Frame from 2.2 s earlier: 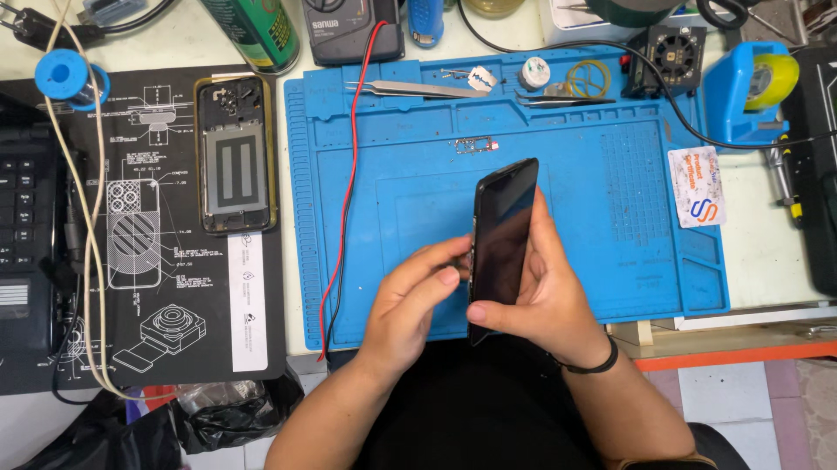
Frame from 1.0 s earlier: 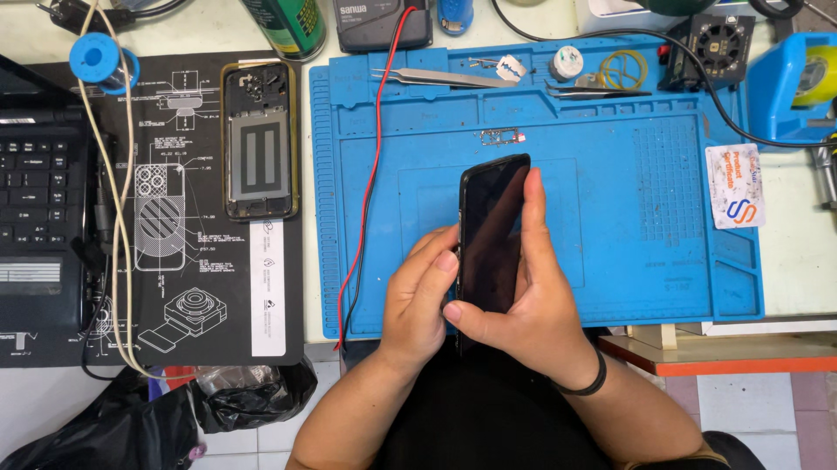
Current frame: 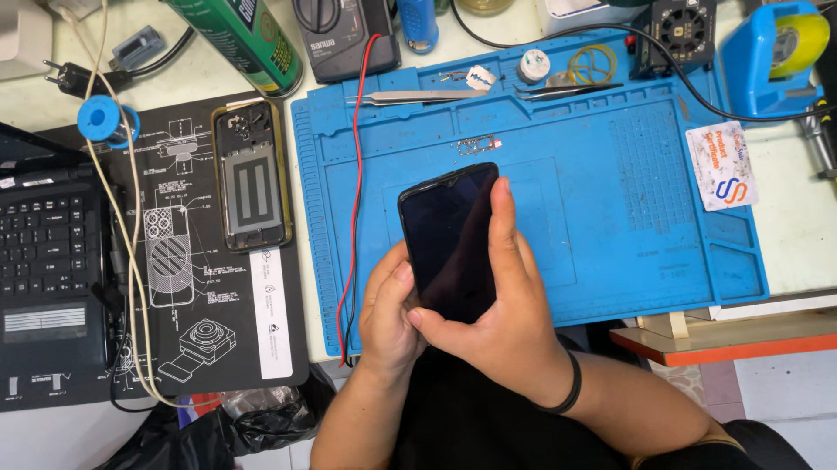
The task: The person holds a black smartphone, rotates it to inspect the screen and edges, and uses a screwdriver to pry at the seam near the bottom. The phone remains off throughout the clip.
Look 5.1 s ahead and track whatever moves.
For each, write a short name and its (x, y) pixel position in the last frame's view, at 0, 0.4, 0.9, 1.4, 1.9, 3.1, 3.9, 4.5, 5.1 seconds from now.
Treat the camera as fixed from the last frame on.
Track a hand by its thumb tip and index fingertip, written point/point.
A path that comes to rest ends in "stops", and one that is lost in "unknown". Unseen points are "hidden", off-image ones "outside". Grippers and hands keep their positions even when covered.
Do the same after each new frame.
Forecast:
black smartphone: (454, 248) (461, 243) (451, 234) (445, 229) (449, 232) (468, 232) (448, 231) (451, 233) (459, 252)
left hand: (405, 265)/(439, 225) (395, 257)/(438, 213) (405, 234)/(423, 195) (398, 231)/(417, 191) (401, 232)/(423, 192) (425, 257)/(450, 211) (400, 237)/(424, 189) (397, 247)/(434, 203) (411, 271)/(424, 245)
right hand: (416, 315)/(512, 185) (420, 307)/(519, 177) (484, 274)/(494, 179) (491, 310)/(492, 207) (485, 303)/(494, 200) (454, 326)/(494, 206) (479, 317)/(485, 211) (442, 329)/(511, 211) (448, 353)/(498, 222)

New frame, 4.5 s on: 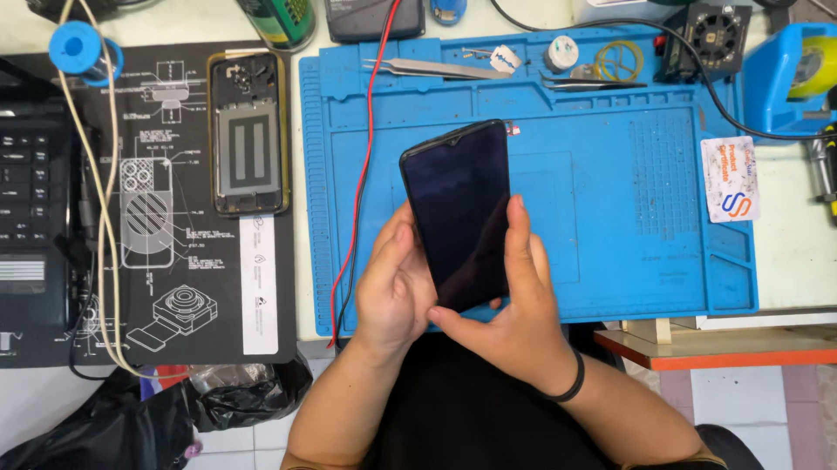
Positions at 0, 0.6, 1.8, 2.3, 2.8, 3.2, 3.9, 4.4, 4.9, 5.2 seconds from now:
black smartphone: (460, 217) (466, 237) (471, 253) (474, 255) (473, 261) (465, 271) (460, 276) (462, 273) (468, 260) (468, 259)
left hand: (405, 225)/(446, 184) (415, 252)/(431, 227) (436, 292)/(435, 256) (442, 295)/(441, 260) (432, 297)/(434, 268) (418, 307)/(420, 280) (413, 315)/(416, 295) (414, 316)/(418, 288) (429, 312)/(424, 265) (431, 311)/(426, 264)
right hand: (437, 314)/(524, 200) (445, 339)/(507, 211) (476, 359)/(500, 221) (479, 360)/(505, 225) (471, 365)/(507, 226) (464, 369)/(514, 236) (459, 367)/(516, 245) (461, 370)/(515, 242) (470, 364)/(506, 226) (471, 365)/(505, 228)

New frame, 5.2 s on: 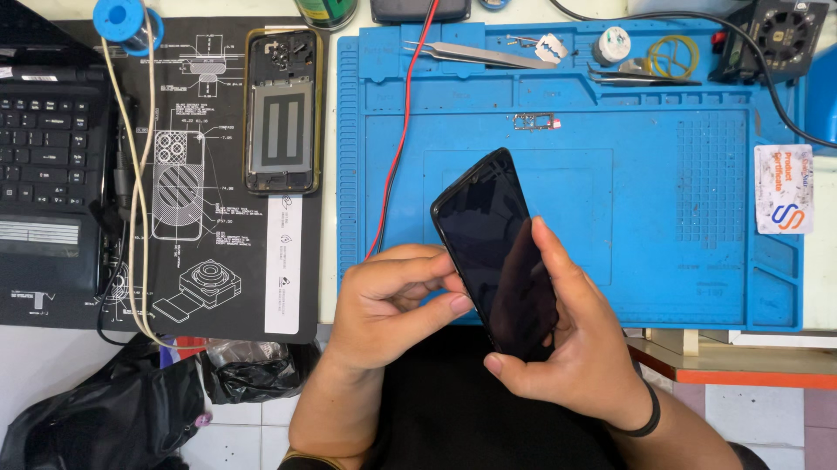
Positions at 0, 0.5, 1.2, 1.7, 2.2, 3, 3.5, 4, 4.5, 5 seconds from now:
left hand: (456, 304)/(455, 256) (461, 308)/(459, 257) (465, 301)/(463, 253) (459, 306)/(459, 258) (489, 299)/(490, 236) (491, 297)/(487, 242) (481, 296)/(479, 244) (477, 295)/(476, 248) (469, 302)/(468, 257) (440, 313)/(440, 274)
right hand: (493, 362)/(538, 224) (496, 364)/(530, 226) (495, 359)/(531, 224) (491, 366)/(535, 228) (515, 362)/(528, 226) (514, 365)/(527, 229) (507, 365)/(528, 230) (501, 365)/(525, 228) (495, 362)/(536, 227) (477, 370)/(539, 234)

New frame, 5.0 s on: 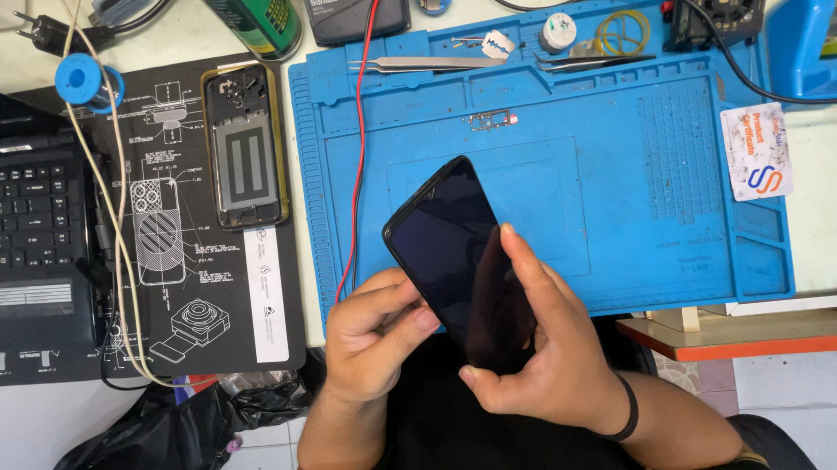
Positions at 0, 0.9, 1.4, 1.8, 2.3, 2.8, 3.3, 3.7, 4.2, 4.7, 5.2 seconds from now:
black smartphone: (462, 264) (463, 263) (463, 261) (460, 263) (460, 263) (461, 264) (461, 265) (478, 273) (511, 287) (429, 225) (441, 232)
left hand: (427, 321)/(418, 283) (428, 322)/(419, 285) (428, 323)/(418, 280) (425, 325)/(416, 282) (428, 322)/(420, 278) (427, 323)/(417, 280) (426, 325)/(417, 284) (356, 308)/(378, 219) (491, 359)/(515, 290) (477, 308)/(454, 230) (482, 315)/(468, 231)
right hand: (470, 374)/(511, 230) (469, 373)/(515, 228) (471, 375)/(515, 229) (469, 375)/(511, 231) (467, 374)/(509, 230) (468, 372)/(511, 229) (468, 374)/(512, 229) (531, 346)/(502, 220) (605, 308)/(490, 229) (506, 276)/(492, 256) (500, 277)/(496, 266)

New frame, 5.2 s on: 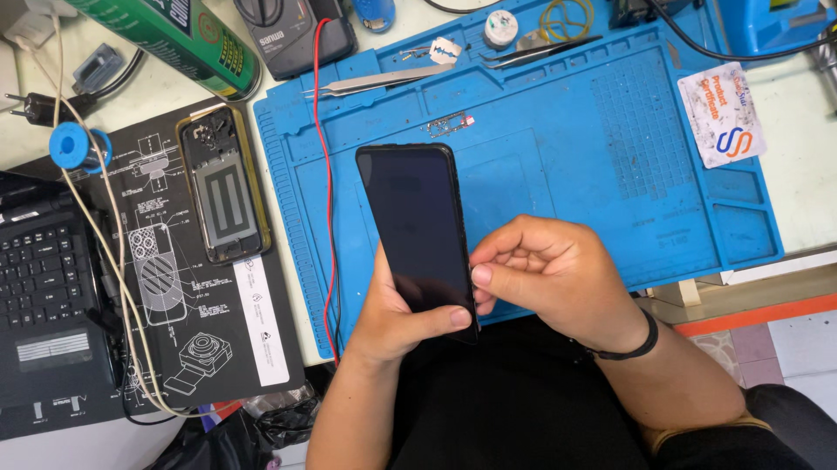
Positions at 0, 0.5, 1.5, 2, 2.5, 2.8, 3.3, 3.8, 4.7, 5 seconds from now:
black smartphone: (418, 238) (428, 238) (469, 221) (476, 219) (481, 221) (483, 221) (483, 223) (448, 234) (430, 243) (415, 244)
left hand: (468, 313)/(446, 233) (471, 317)/(443, 215) (495, 300)/(474, 226) (500, 298)/(474, 224) (502, 301)/(477, 226) (503, 299)/(478, 231) (503, 302)/(481, 234) (482, 312)/(450, 215) (476, 316)/(442, 219) (466, 318)/(434, 238)
right hand: (482, 273)/(477, 264) (492, 274)/(487, 267) (526, 250)/(524, 246) (530, 249)/(528, 247) (534, 253)/(533, 247) (536, 251)/(534, 247) (535, 254)/(536, 250) (514, 283)/(504, 259) (495, 288)/(490, 270) (483, 292)/(475, 272)

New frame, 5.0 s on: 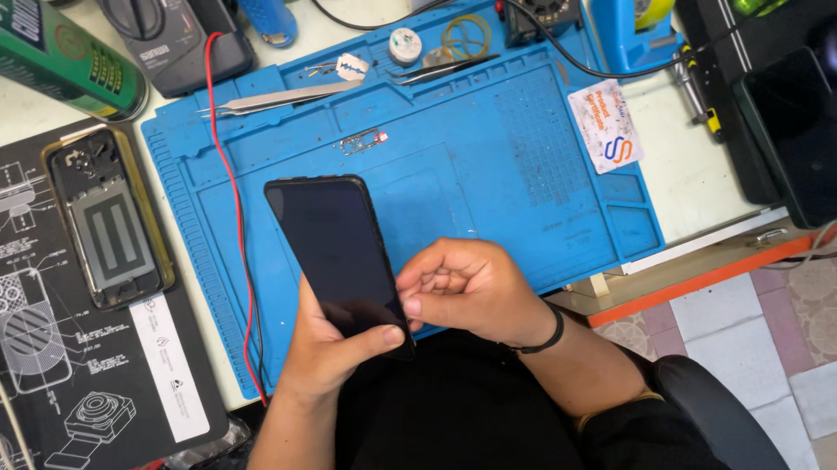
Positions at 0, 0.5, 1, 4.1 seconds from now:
black smartphone: (340, 261) (342, 253) (357, 256) (245, 258)
left hand: (398, 332)/(360, 253) (400, 314)/(349, 236) (408, 311)/(358, 238) (330, 317)/(261, 257)
right hand: (414, 303)/(405, 283) (739, 173)/(776, 133) (737, 184)/(770, 154) (718, 231)/outside

